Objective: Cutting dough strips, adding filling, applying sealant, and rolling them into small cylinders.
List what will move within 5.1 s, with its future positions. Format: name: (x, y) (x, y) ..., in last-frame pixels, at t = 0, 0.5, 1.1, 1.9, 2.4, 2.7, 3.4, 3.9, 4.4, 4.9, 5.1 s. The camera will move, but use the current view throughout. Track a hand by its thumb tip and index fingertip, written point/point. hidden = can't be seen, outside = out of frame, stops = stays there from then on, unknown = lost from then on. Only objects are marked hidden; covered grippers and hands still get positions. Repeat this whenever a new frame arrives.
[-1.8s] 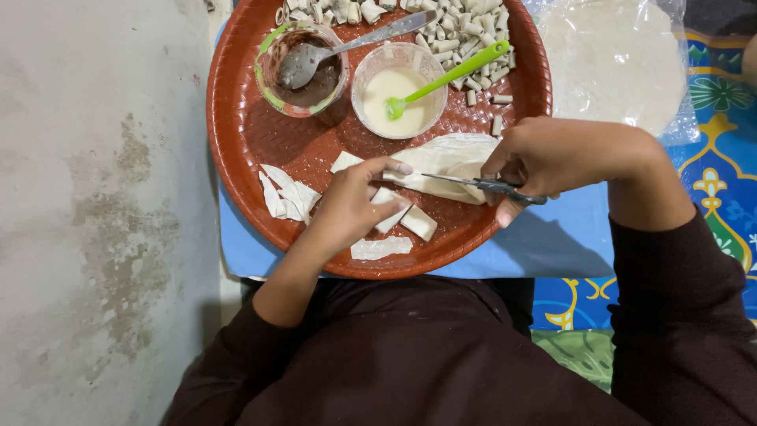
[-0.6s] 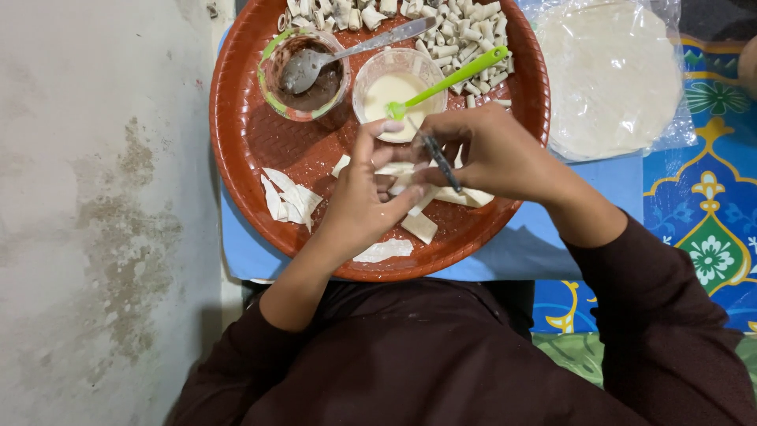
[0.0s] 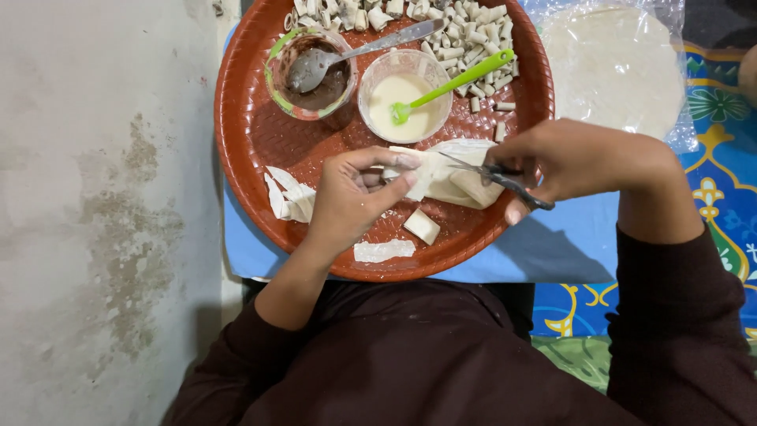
black and orange scissors: (497, 179) (477, 187) (477, 188) (467, 194) (489, 174) (464, 133) (468, 126) (470, 105) (328, 172) (256, 158) (283, 168)
folded dough strip: (414, 172) (413, 174) (419, 181) (426, 194) (391, 211) (384, 215) stops
left hand: (411, 183)/(413, 158) (421, 189)/(423, 164) (426, 192)/(428, 168) (431, 202)/(431, 181) (394, 219)/(412, 188) (371, 190)/(379, 161) (426, 220)/(418, 210) (413, 198)/(405, 144) (348, 191)/(355, 170) (277, 175)/(237, 138) (344, 169)/(343, 164)
right hand: (509, 224)/(511, 186) (492, 240)/(510, 206) (491, 230)/(503, 209) (481, 238)/(486, 218) (508, 205)/(506, 194) (470, 179)/(465, 150) (469, 174)/(484, 153) (449, 157)/(451, 129) (395, 196)/(395, 154) (428, 156)/(427, 163) (437, 150)/(430, 172)

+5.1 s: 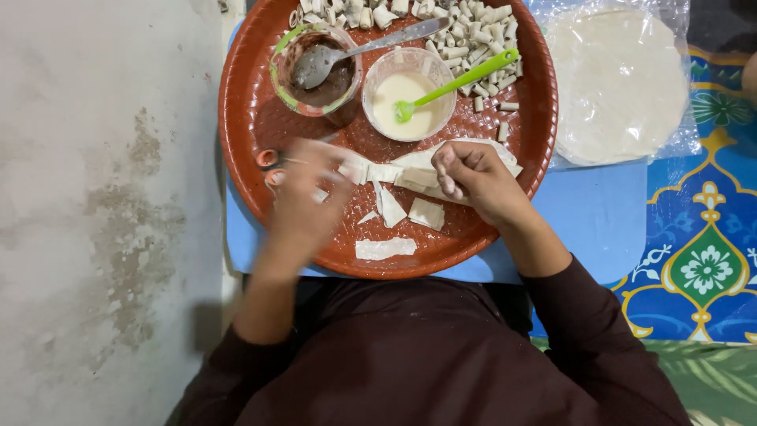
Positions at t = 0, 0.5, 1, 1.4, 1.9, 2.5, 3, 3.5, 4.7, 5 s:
small square dough wrapper: (427, 213) (427, 213) (427, 213) (427, 213) (427, 213) (427, 213) (427, 213) (427, 213) (430, 210) (414, 180)
left hand: (351, 167)/(350, 162) (420, 181)/(417, 172) (407, 179)/(409, 166) (409, 181)/(406, 171) (393, 167)/(402, 190) (401, 167)/(405, 182) (390, 170)/(394, 174) (389, 185)/(387, 165) (429, 218)/(427, 204) (413, 179)/(408, 171)
right hand: (442, 150)/(435, 172) (430, 178)/(430, 171) (425, 185)/(426, 164) (423, 180)/(425, 173) (430, 171)/(425, 181) (444, 157)/(440, 188) (425, 178)/(427, 170) (432, 175)/(431, 163) (451, 150)/(456, 125) (424, 185)/(430, 149)

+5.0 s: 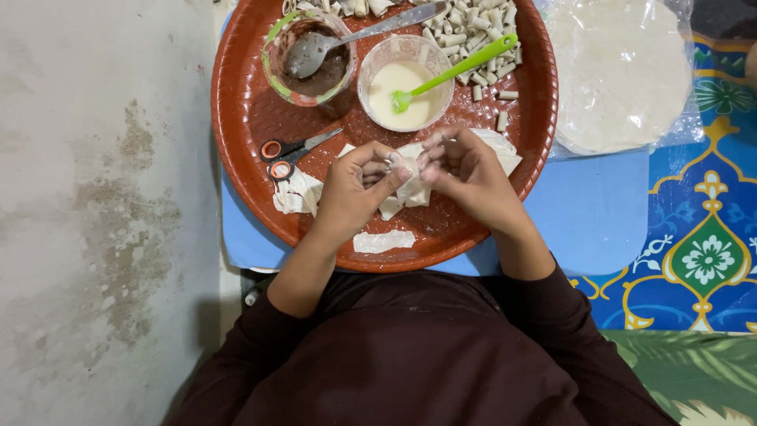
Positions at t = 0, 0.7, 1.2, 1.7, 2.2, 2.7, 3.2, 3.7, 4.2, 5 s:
metal spoon: (345, 39) (345, 39) (345, 39) (345, 39) (345, 39) (345, 39) outside (340, 17) (336, 24) (332, 27)
small square dough wrapper: (409, 173) (414, 167) (403, 163) (400, 158) (389, 144) (382, 127) (371, 118) stops
left hand: (408, 172)/(403, 163) (408, 181)/(411, 161) (397, 170)/(399, 149) (406, 184)/(397, 149) (389, 161)/(388, 136) (376, 141)/(383, 131) (372, 142)/(376, 123) (371, 141)/(372, 121) (366, 142)/(369, 119) (364, 143)/(370, 116)
right hand: (420, 178)/(425, 141) (443, 148)/(443, 125) (417, 188)/(431, 133) (412, 191)/(420, 134) (414, 181)/(417, 143) (401, 42)/outside outside outside outside outside

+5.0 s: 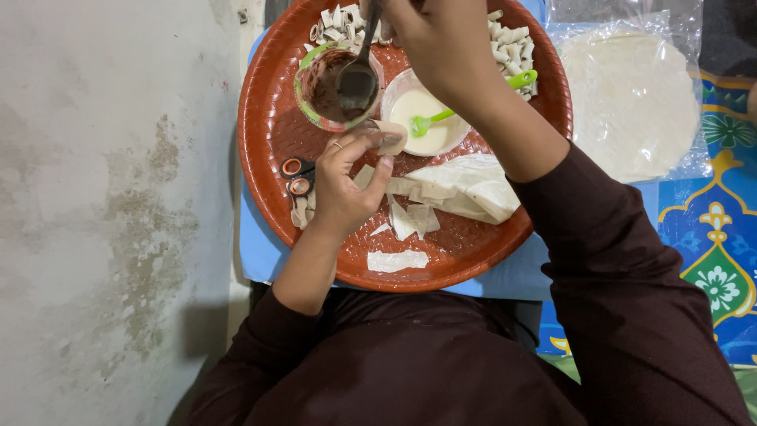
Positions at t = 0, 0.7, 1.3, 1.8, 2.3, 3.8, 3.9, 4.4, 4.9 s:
metal spoon: (364, 57) (373, 40) (370, 53) (427, 29) (464, 135) (481, 135) (482, 131) (387, 70) (379, 72)
small square dough wrapper: (392, 138) (391, 138) (391, 136) (391, 148) (402, 157) stops
left hand: (387, 164)/(393, 139) (387, 164)/(393, 143) (388, 162)/(391, 140) (390, 159)/(389, 135) (390, 161)/(384, 124) (392, 167)/(388, 127) (392, 168)/(389, 129) (396, 170)/(393, 140) (390, 168)/(397, 134)
right hand: outside/(369, 14) outside/(398, 13) outside/(378, 11) outside (547, 115)/(545, 113) (560, 129)/(559, 127) (561, 127)/(558, 127) (463, 65)/(466, 65) (480, 130)/(489, 106)

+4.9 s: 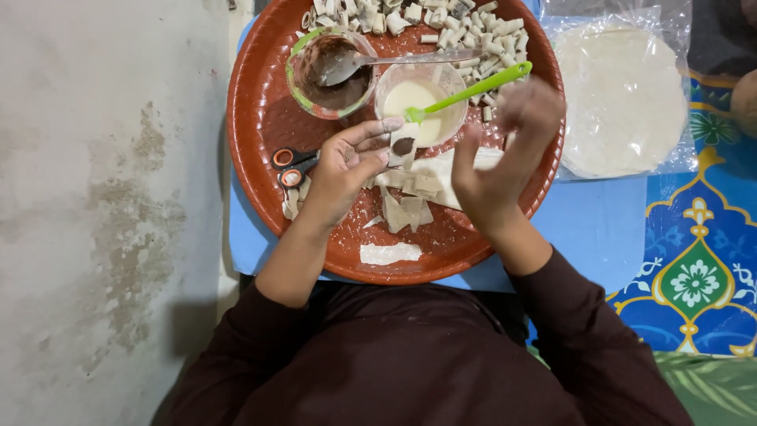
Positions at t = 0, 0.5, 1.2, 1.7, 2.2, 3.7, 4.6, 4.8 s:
left hand: (386, 159)/(393, 124) (383, 155)/(393, 124) (412, 164)/(410, 136) (413, 158)/(411, 136) (406, 150)/(408, 129) (399, 153)/(405, 126) stops
right hand: (480, 122)/(491, 97) (417, 156)/(419, 159) (424, 142)/(439, 146) (425, 143)/(438, 148) (433, 142)/(440, 139) (423, 148)/(423, 145) stops

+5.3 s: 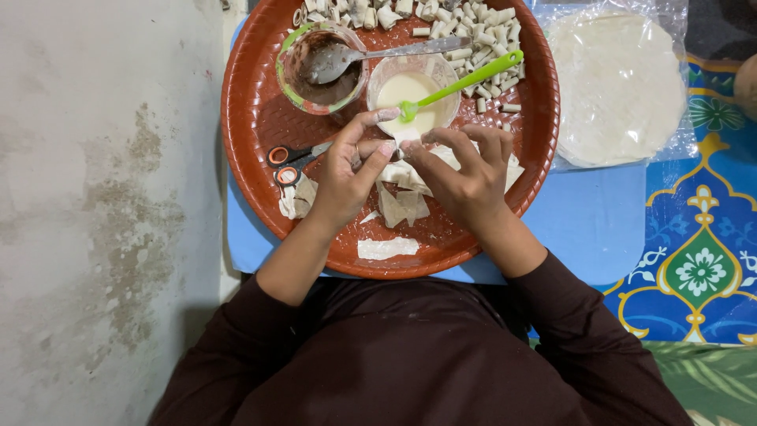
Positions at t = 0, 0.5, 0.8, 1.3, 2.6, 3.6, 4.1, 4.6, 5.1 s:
green silicone brush: (461, 83) (461, 83) (461, 83) (461, 83) (458, 81) (471, 82) (469, 86) (476, 88) (463, 84)
left hand: (386, 148)/(392, 116) (390, 152)/(396, 118) (407, 165)/(399, 118) (396, 150)/(387, 120) (387, 132)/(375, 121) (386, 145)/(372, 130) (384, 146)/(368, 135) (384, 148)/(365, 136) (396, 138)/(383, 118)
right hand: (413, 143)/(414, 150) (412, 150)/(413, 152) (414, 148)/(417, 148) (451, 115)/(475, 105) (493, 68)/(492, 66) (506, 70)/(505, 66) (503, 75)/(502, 72) (506, 75)/(505, 71) (490, 86)/(564, 38)

